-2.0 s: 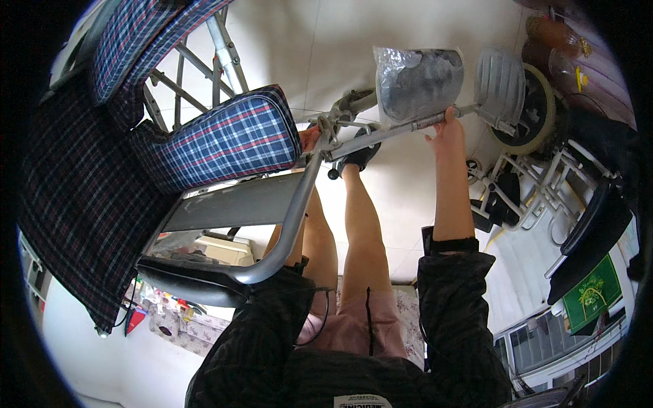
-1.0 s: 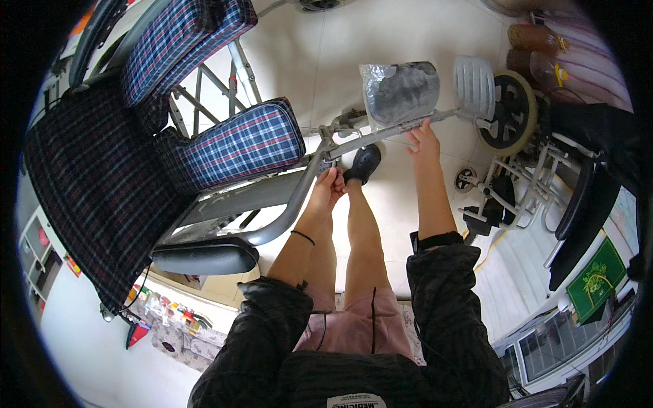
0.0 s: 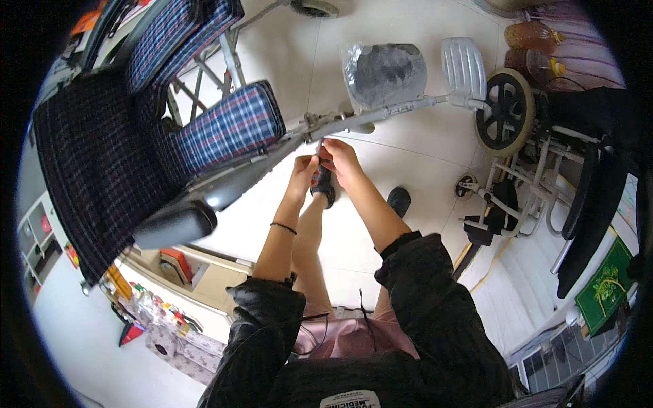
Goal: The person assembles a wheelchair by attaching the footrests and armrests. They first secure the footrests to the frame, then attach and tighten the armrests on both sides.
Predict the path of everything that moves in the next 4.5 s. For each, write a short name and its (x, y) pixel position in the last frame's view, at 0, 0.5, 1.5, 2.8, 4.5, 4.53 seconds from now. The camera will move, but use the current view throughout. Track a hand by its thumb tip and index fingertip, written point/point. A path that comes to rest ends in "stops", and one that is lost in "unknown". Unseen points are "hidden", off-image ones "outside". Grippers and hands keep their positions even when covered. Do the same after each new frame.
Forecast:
wheelchair footrest with plastic-wrapped calf pad: (396, 102) (396, 102) (389, 90) (361, 101) stops
left hand: (316, 155)/(316, 157) (311, 149)/(311, 152) (237, 157)/(203, 167) (248, 151)/(211, 165) (309, 185)/(289, 182) (311, 182)/(291, 179)
right hand: (324, 140)/(320, 140) (321, 155)/(319, 143) (297, 142)/(309, 148) (315, 155)/(312, 147) (247, 54)/(251, 53) (245, 70)/(249, 69)

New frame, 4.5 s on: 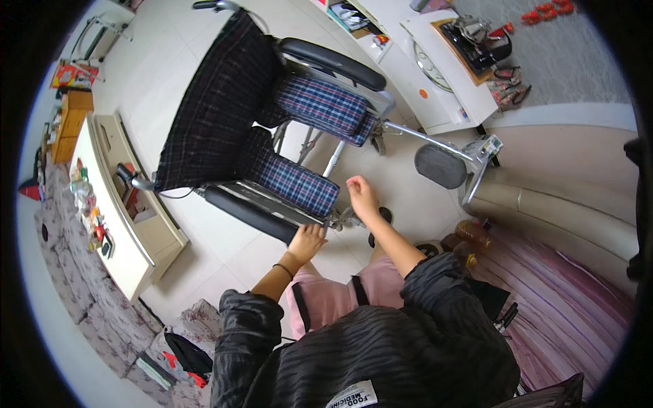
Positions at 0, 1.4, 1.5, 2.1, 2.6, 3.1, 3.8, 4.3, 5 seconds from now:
wheelchair footrest with grey calf pad: (449, 159) (449, 159) (449, 159) (449, 159) (449, 159) (449, 159) (449, 159) (445, 156) (412, 147)
left hand: (324, 242)/(316, 234) (101, 136)/(100, 128) (107, 116)/(108, 108) outside outside (370, 34)/(370, 39) (370, 120)/(361, 109) (369, 114)/(362, 106) (375, 112)/(364, 104)
right hand: (349, 183)/(349, 183) (123, 101)/(127, 103) (136, 79)/(140, 79) outside outside (331, 50)/(333, 72) (365, 86)/(362, 102) (364, 80)/(360, 96) (365, 78)/(360, 95)

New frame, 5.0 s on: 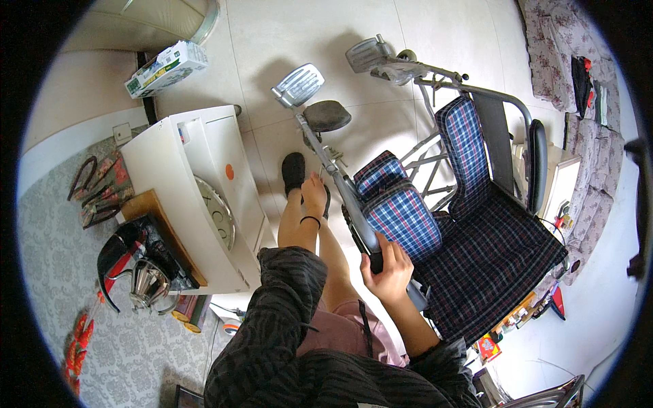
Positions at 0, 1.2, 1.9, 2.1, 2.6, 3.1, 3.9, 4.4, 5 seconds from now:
left hand: (314, 171)/(321, 185) (316, 167)/(317, 177) (319, 166)/(323, 173) (323, 161)/(330, 174) (325, 154)/(333, 162) (301, 210)/(311, 212) (304, 218)/(314, 217) (336, 223)/(347, 223) (353, 239)/(359, 238)
right hand: (366, 254)/(381, 233) (368, 253)/(382, 234) (371, 253)/(384, 232) (374, 251)/(386, 231) (381, 244)/(392, 228) (370, 225)/(386, 211) (389, 210)/(403, 200) (389, 211)/(402, 200) (388, 215)/(398, 201)

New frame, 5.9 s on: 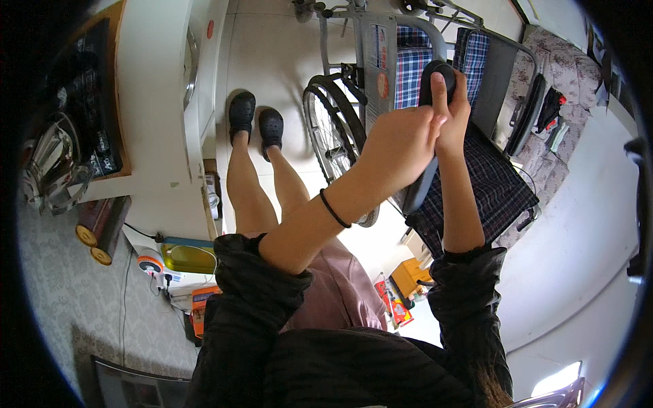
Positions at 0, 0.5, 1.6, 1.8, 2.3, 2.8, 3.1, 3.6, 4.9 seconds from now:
black knob screw: hidden (264, 22) hidden hidden (247, 36) (316, 82) (368, 138) (396, 126) (399, 119)
left hand: (434, 119)/(419, 126) (297, 133)/(302, 138) (220, 34)/(207, 36) (212, 28)/(203, 30) (247, 32)/(246, 30) (302, 72)/(312, 66) (357, 134)/(367, 123) (388, 125)/(396, 114) (392, 117)/(397, 107)
right hand: (431, 73)/(441, 71) (432, 76)/(441, 71) (461, 129)/(466, 122) (460, 124)/(466, 122) (463, 128)/(471, 120) (441, 87)/(447, 76) (443, 76)/(447, 65) (457, 69)/(448, 72) (464, 73)/(445, 64)

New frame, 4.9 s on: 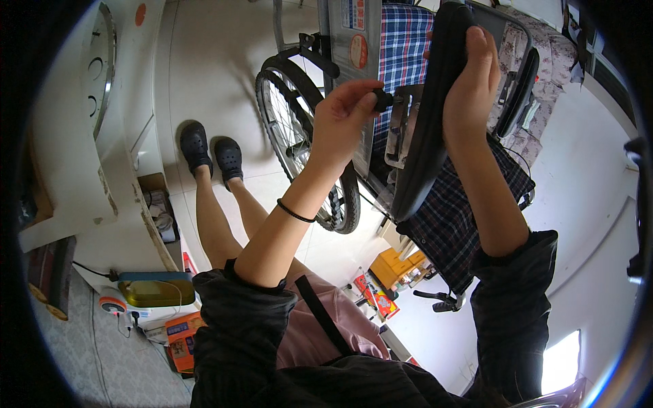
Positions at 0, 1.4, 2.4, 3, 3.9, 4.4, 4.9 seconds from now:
black knob screw: (382, 100) (380, 97) (382, 98) (386, 104) (390, 91) (395, 96) (391, 101)
left hand: (374, 97)/(379, 84) (382, 111)/(377, 86) (386, 110)/(384, 88) (384, 110)/(394, 95) (386, 105)/(374, 94) (383, 113)/(377, 90) (394, 112)/(382, 81)
right hand: (481, 37)/(447, 27) (471, 98)/(440, 95) (471, 97)/(428, 90) (468, 93)/(431, 89) (470, 92)/(420, 90) stops

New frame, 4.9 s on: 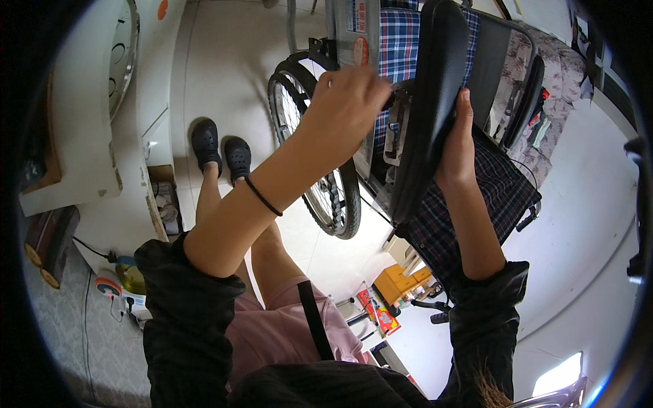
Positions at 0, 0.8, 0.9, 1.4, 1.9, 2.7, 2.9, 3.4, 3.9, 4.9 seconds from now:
left hand: (393, 110)/(381, 79) (397, 90)/(373, 84) (399, 110)/(367, 118) (387, 104)/(378, 92) (393, 109)/(375, 128) (393, 112)/(374, 96) (398, 109)/(374, 109) (400, 103)/(381, 107) (403, 119)/(382, 105) (397, 99)/(383, 96)
right hand: (467, 89)/(421, 90) (470, 89)/(421, 89) (469, 89)/(419, 90) (412, 92)/(434, 77) (413, 94)/(430, 82) (414, 93)/(432, 83) (416, 92)/(432, 83) (421, 92)/(438, 85) (422, 91)/(441, 83) (418, 87)/(432, 79)

